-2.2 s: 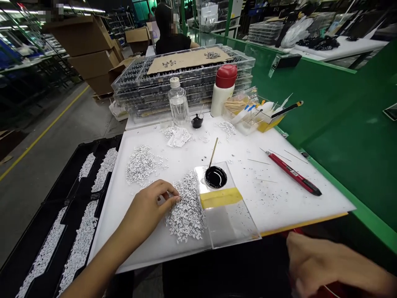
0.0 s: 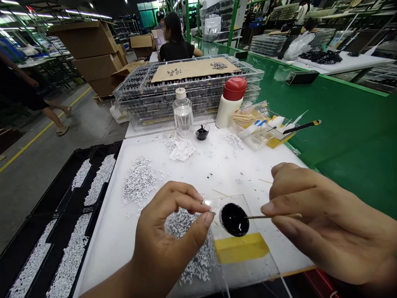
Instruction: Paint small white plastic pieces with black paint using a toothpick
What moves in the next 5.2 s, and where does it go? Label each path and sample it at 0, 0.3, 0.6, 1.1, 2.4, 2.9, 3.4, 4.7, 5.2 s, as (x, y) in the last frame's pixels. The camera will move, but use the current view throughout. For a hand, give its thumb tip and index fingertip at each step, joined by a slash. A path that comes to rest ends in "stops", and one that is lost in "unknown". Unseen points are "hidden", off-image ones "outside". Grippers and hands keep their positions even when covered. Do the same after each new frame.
short wooden stirring stick: (270, 217) (263, 221) (266, 223) (247, 200) (236, 189) stops
small white plastic piece: (212, 211) (210, 214) (207, 209) (203, 205) (197, 198) (153, 161) hidden hidden hidden
left hand: (205, 210)/(206, 215) (203, 210)/(205, 214) (200, 207)/(203, 212) (196, 203)/(199, 209) (190, 198)/(188, 204) (151, 158)/(151, 163) (132, 151)/(136, 155) (135, 151)/(138, 156) (136, 152)/(140, 156)
right hand: (267, 216)/(265, 216) (260, 221)/(258, 221) (265, 227)/(261, 227) (250, 194)/(250, 199) (231, 184)/(233, 194) (250, 177)/(230, 183) (250, 158)/(247, 160) (250, 158)/(247, 162) (247, 163)/(246, 166)

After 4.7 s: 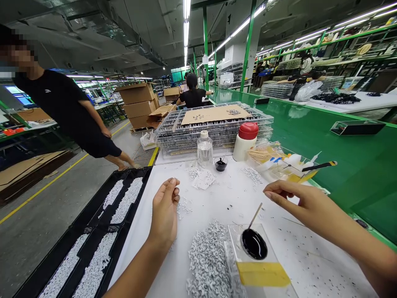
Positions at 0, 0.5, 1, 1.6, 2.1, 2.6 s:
left hand: (173, 177)/(174, 181) (174, 178)/(175, 181) (175, 179)/(176, 182) (178, 178)/(177, 182) (181, 182)/(178, 184) (182, 184)/(180, 185)
right hand: (265, 192)/(264, 196) (263, 196)/(264, 200) (261, 197)/(263, 200) (261, 200)/(263, 201) (266, 211)/(274, 214) (298, 242)/(303, 238)

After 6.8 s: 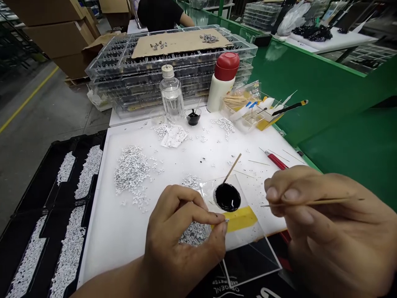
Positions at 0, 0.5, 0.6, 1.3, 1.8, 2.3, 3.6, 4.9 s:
long fine-tipped wooden toothpick: hidden hidden hidden (276, 213) (271, 212) (270, 212) (266, 228) (264, 233)

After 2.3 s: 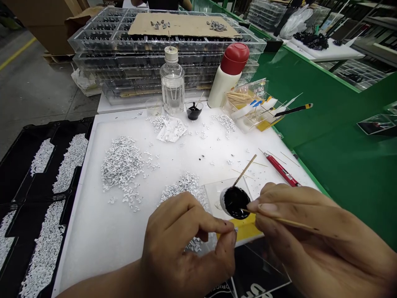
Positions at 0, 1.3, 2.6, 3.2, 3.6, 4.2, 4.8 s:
long fine-tipped wooden toothpick: (294, 224) (299, 248) (290, 252) (289, 249) (305, 231) (288, 222) (295, 251)
right hand: (257, 219)/(259, 214) (259, 228)/(269, 233) (237, 266)/(259, 257) (260, 238)/(254, 236) (256, 227)/(263, 218) (256, 224)/(256, 210) (267, 244)/(261, 240)

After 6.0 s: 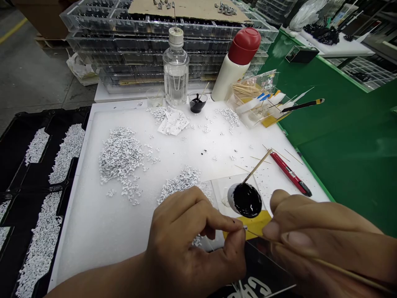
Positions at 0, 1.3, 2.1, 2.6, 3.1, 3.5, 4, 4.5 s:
long fine-tipped wooden toothpick: (316, 260) (321, 260) (314, 261) (311, 244) (308, 231) (306, 221) (334, 259) (319, 266)
right hand: (262, 251)/(284, 248) (272, 250)/(287, 241) (258, 249)/(275, 245) unknown

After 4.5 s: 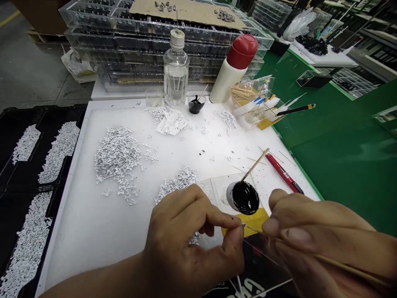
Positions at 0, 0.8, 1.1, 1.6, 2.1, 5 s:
long fine-tipped wooden toothpick: (315, 256) (312, 256) (313, 256) (314, 259) (314, 257) (289, 125)
right hand: (265, 232)/(280, 234) (263, 284)/(286, 266) (262, 284)/(287, 269) (261, 289)/(284, 274) (276, 244)/(273, 238) (285, 121)/(272, 123)

